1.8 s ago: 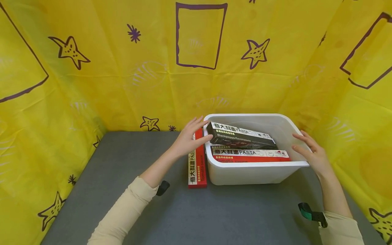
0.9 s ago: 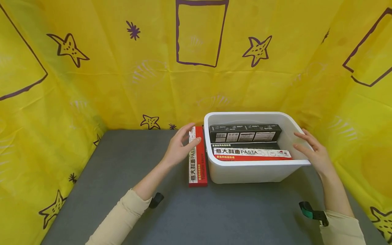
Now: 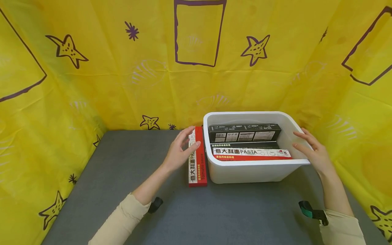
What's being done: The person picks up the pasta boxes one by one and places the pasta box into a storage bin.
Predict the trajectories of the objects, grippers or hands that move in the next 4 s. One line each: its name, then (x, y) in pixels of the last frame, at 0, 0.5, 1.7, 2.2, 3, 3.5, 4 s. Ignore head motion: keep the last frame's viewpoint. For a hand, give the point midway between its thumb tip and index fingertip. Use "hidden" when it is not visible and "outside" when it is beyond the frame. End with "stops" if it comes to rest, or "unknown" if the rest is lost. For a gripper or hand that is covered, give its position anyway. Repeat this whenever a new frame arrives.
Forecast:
black and white pasta box: (244, 133) (245, 132) (245, 134) (247, 136) (248, 142) stops
left hand: (196, 134) (223, 130) (224, 138) (227, 145) (229, 157) (218, 129) (192, 148)

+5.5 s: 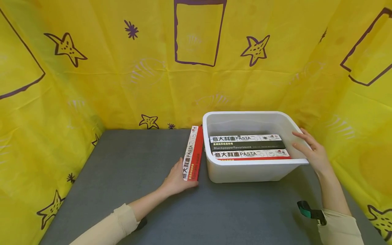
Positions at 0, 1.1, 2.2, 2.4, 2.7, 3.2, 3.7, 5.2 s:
red and white pasta box: (194, 152) (188, 153) (177, 149) (176, 151) (170, 144) (163, 130) (190, 138) (232, 147)
left hand: (187, 170) (175, 173) (158, 159) (155, 157) (142, 152) (124, 142) (142, 140) (198, 140)

